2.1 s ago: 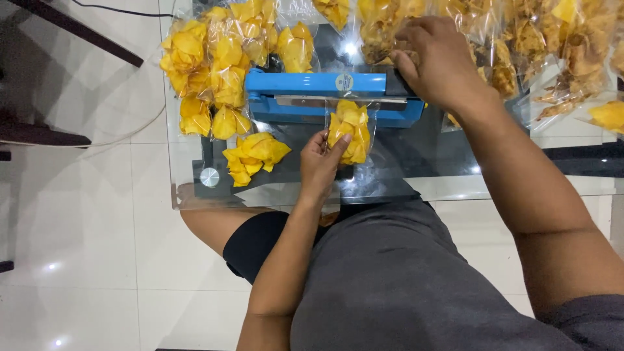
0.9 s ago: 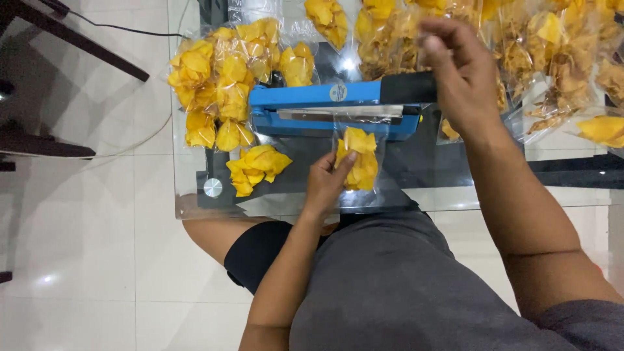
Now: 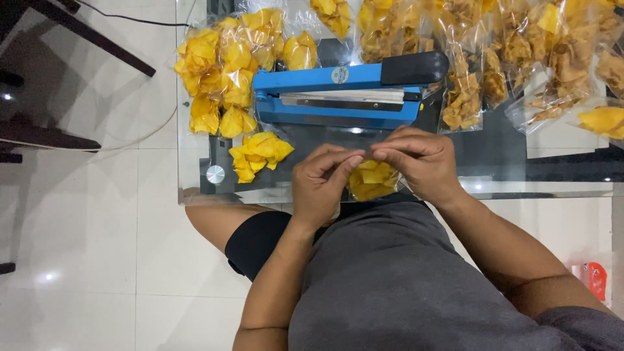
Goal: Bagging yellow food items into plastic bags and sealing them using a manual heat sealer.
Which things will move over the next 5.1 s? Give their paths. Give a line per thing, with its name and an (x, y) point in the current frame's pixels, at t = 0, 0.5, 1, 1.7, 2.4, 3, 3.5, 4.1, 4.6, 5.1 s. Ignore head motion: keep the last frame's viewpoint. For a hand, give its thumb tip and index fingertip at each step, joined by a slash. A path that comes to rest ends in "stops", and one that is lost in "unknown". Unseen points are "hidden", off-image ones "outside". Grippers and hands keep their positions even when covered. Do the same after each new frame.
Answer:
clear bag of yellow chips: (371, 177) (378, 175) (384, 165) (390, 156) (428, 189) (376, 158) (374, 155) (369, 146) (424, 67) outside
left hand: (359, 154)/(362, 149) (340, 144)/(351, 144) (376, 147)/(371, 138) (336, 140)/(337, 145) (386, 138)/(387, 130) (366, 135)/(364, 136) (371, 140)/(368, 135) (344, 131)/(341, 126) (306, 129)/(305, 123) (342, 146)/(320, 128)
right hand: (376, 152)/(374, 148) (388, 133)/(388, 133) (396, 128)/(394, 128) (429, 106)/(422, 115) (384, 148)/(368, 160) (383, 148)/(378, 129) (379, 137)/(379, 133) (391, 122)/(392, 117) (480, 11)/(478, 29) outside

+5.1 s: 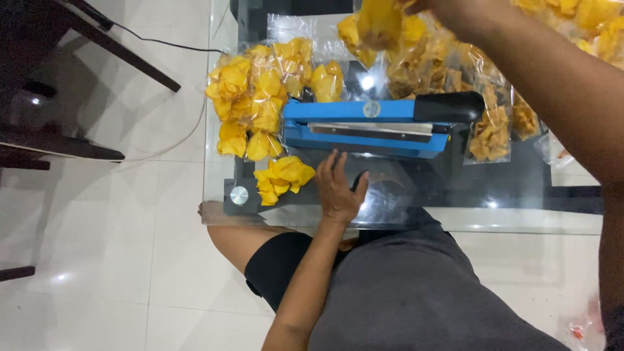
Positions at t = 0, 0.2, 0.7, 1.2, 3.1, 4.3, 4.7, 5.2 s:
clear bag of yellow chips: (380, 21) (352, 38) (325, 78) stops
left hand: (366, 173)/(346, 155) (366, 172)/(347, 160) (366, 171)/(350, 159) (360, 169)/(347, 161) (354, 173)/(348, 165) (383, 184)/(366, 158) (386, 197)/(367, 151) (377, 199)/(383, 160)
right hand: outside/(386, 1) (361, 10)/(354, 17) (339, 39)/(341, 8) (540, 23)/(532, 24) unknown

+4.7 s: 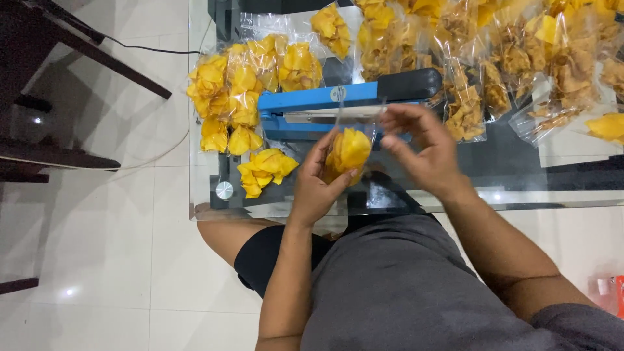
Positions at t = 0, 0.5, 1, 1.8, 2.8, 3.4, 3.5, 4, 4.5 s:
clear bag of yellow chips: (348, 153) (350, 159) (351, 154) (347, 154) (252, 144) (235, 149) (239, 147) (261, 152) (285, 158)
large yellow chip: hidden hidden hidden (362, 149) (337, 107) (273, 165) (277, 167) hidden hidden
left hand: (359, 173)/(338, 128) (351, 175)/(352, 135) (348, 172)/(350, 128) (350, 172)/(344, 128) (259, 149)/(228, 122) (244, 155)/(202, 134) (250, 154)/(210, 132) (275, 158)/(240, 129) (297, 161)/(282, 129)
right hand: (381, 138)/(387, 108) (393, 148)/(369, 138) (383, 152)/(359, 139) (379, 140)/(365, 129) (360, 114)/(362, 113) (278, 156)/(281, 155) (281, 156)/(284, 155) (306, 110)/(304, 103) (314, 155)/(303, 143)

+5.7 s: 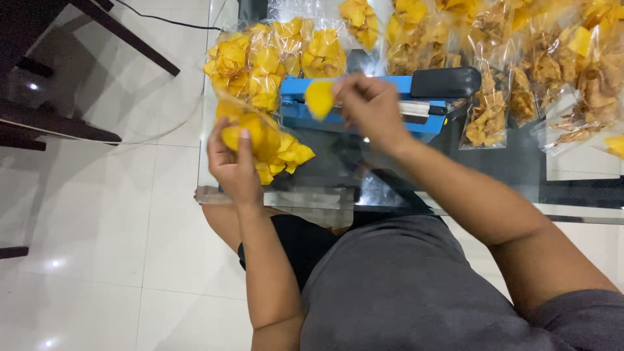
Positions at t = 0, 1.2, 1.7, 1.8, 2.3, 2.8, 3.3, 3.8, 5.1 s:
clear bag of yellow chips: (251, 133) (277, 147) (354, 161) (359, 163) (366, 167) (372, 183) (377, 182) (378, 178) (397, 157)
rounded yellow chip: (320, 99) hidden (277, 146) stops
left hand: (247, 132)/(224, 117) (258, 136)/(253, 123) (351, 149)/(346, 130) (356, 153)/(350, 132) (345, 145)/(347, 139) (353, 150)/(354, 152) (360, 151)/(360, 153) (357, 143)/(358, 149) (394, 154)/(385, 143)
right hand: (335, 85)/(332, 93) (305, 121)/(299, 133) (370, 141)/(368, 137) (376, 143)/(375, 139) (386, 140)/(388, 138) (394, 153)/(394, 153) (399, 160)/(397, 153) (398, 155)/(399, 143) (423, 128)/(421, 119)

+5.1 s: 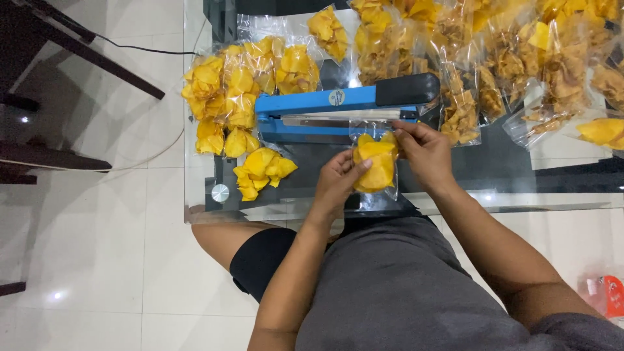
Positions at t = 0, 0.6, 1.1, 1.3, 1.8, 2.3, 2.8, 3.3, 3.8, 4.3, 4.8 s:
clear bag of yellow chips: (374, 162) (354, 150) (351, 149) (350, 149) (348, 149) (348, 149) (350, 150) (348, 149) (351, 153) (351, 148) (350, 148)
blue heat sealer lever with black grip: (348, 97) (348, 97) (348, 97) (348, 97) (348, 100) (348, 103) (341, 110) (341, 106) (347, 98) (347, 98) (349, 104)
left hand: (370, 161)/(362, 149) (349, 150)/(341, 138) (346, 151)/(340, 134) (344, 151)/(338, 134) (343, 151)/(337, 133) (344, 151)/(336, 134) (345, 153)/(337, 137) (347, 147)/(342, 138) stops
right hand: (396, 132)/(394, 123) (389, 122)/(386, 114) (436, 34)/(432, 24) (385, 45)/(386, 34) (374, 65)/(378, 49) (373, 76)/(379, 60) (375, 85)/(370, 75) (376, 80)/(381, 74) (411, 12)/(393, 35) (395, 36)/(392, 47) (376, 74)/(382, 68)

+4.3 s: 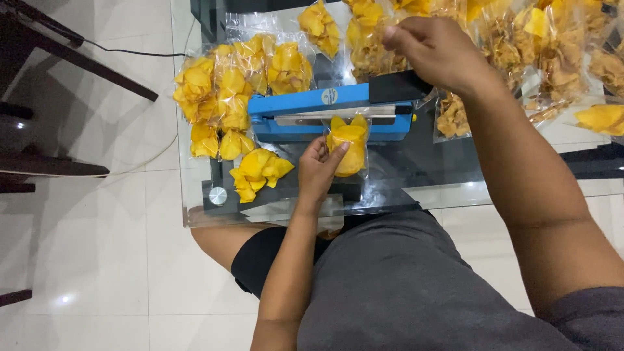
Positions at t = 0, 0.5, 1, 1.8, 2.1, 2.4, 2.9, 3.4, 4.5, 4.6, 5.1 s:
clear bag of yellow chips: (347, 146) (346, 146) (347, 147) (348, 145) (348, 146) (356, 164) (368, 188) (367, 175) (385, 148) (377, 150) (362, 161)
left hand: (345, 146)/(337, 135) (345, 145)/(338, 134) (344, 147)/(338, 136) (346, 137)/(346, 138) (347, 136)/(348, 138) (354, 155)/(354, 159) (377, 195)/(366, 176) (353, 155)/(348, 155) (292, 143)/(307, 141) (318, 146)/(325, 132) (340, 140)/(340, 137)
right hand: (387, 32)/(385, 42) (369, 69)/(375, 62) (375, 78)/(366, 76) (374, 79)/(371, 76) (370, 67)/(375, 68) (366, 55)/(370, 41) (375, 170)/(369, 154) (368, 153)/(369, 148) (411, 111)/(411, 116) (400, 116)/(400, 122) (412, 108)/(412, 107)

